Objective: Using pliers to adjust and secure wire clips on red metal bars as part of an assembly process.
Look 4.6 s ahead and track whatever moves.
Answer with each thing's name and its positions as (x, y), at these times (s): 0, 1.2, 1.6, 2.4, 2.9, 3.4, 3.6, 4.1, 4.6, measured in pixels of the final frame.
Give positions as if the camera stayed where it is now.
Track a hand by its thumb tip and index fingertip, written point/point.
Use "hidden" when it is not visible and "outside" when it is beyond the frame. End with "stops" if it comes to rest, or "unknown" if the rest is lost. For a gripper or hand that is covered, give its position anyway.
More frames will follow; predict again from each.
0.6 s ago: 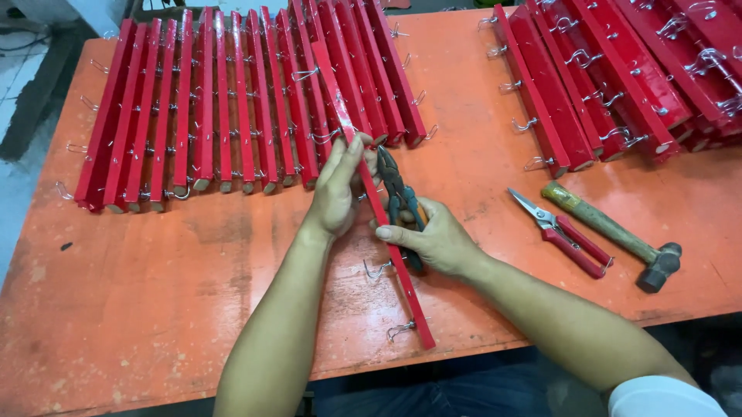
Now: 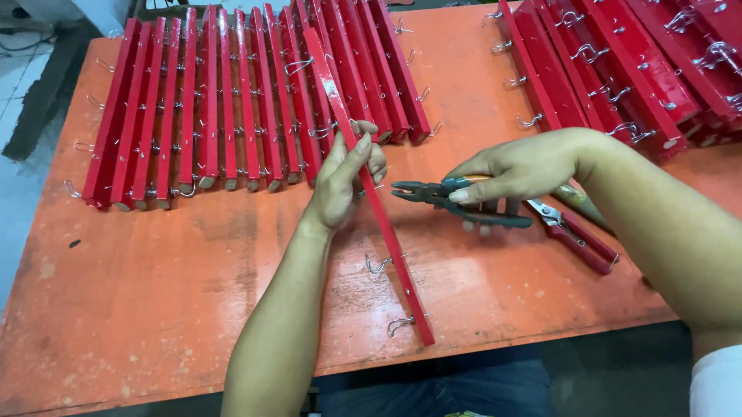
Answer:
red bar with wire clips: (371, 191) (369, 193) (371, 194) (369, 190) (423, 160) (483, 153) (493, 156) (471, 220) (460, 233)
pliers with dark teal and orange handles: (452, 197) (431, 219) (415, 233) (416, 213) (495, 186) (521, 164) (527, 166) (499, 184) (489, 187)
left hand: (366, 138)/(374, 129) (367, 141)/(368, 139) (363, 139)/(368, 141) (318, 129)/(345, 141) (370, 152)/(377, 152) (444, 200)/(463, 216) (514, 296)/(534, 289) (492, 139)/(468, 143) (446, 163)/(441, 131)
right hand: (455, 197)/(456, 212) (428, 200)/(446, 240) (416, 216)/(414, 256) (405, 245)/(405, 226) (517, 182)/(480, 173) (523, 142)/(501, 148) (545, 132)/(506, 131) (474, 166)/(476, 188) (458, 185)/(467, 202)

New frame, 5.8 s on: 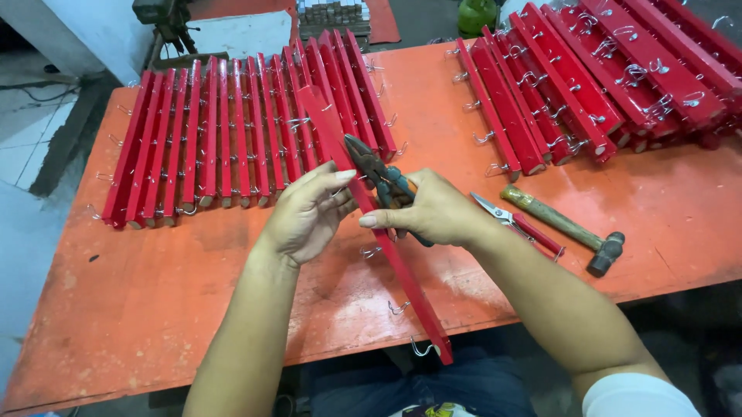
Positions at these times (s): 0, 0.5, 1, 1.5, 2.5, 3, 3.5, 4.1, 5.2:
red bar with wire clips: (380, 234) (372, 240) (358, 246) (369, 263) (360, 259) (358, 259) (366, 258) (385, 275) (363, 285)
pliers with dark teal and orange handles: (388, 185) (375, 190) (400, 184) (412, 211) (405, 228) (382, 242) (406, 211) (391, 221) (373, 225)
left hand: (351, 174)/(351, 165) (358, 191)/(357, 163) (346, 202)/(339, 180) (370, 220)/(358, 195) (362, 209)/(355, 191) (359, 196)/(353, 186) (368, 195)/(361, 190) (303, 135)/(339, 158) (335, 153)/(338, 155)
right hand: (362, 227)/(385, 222) (351, 231)/(367, 222) (400, 207)/(416, 212) (414, 211)/(421, 226) (391, 207)/(412, 246) (382, 220)/(376, 259) (392, 215)/(393, 219) (373, 245)/(377, 230) (357, 259)/(359, 242)

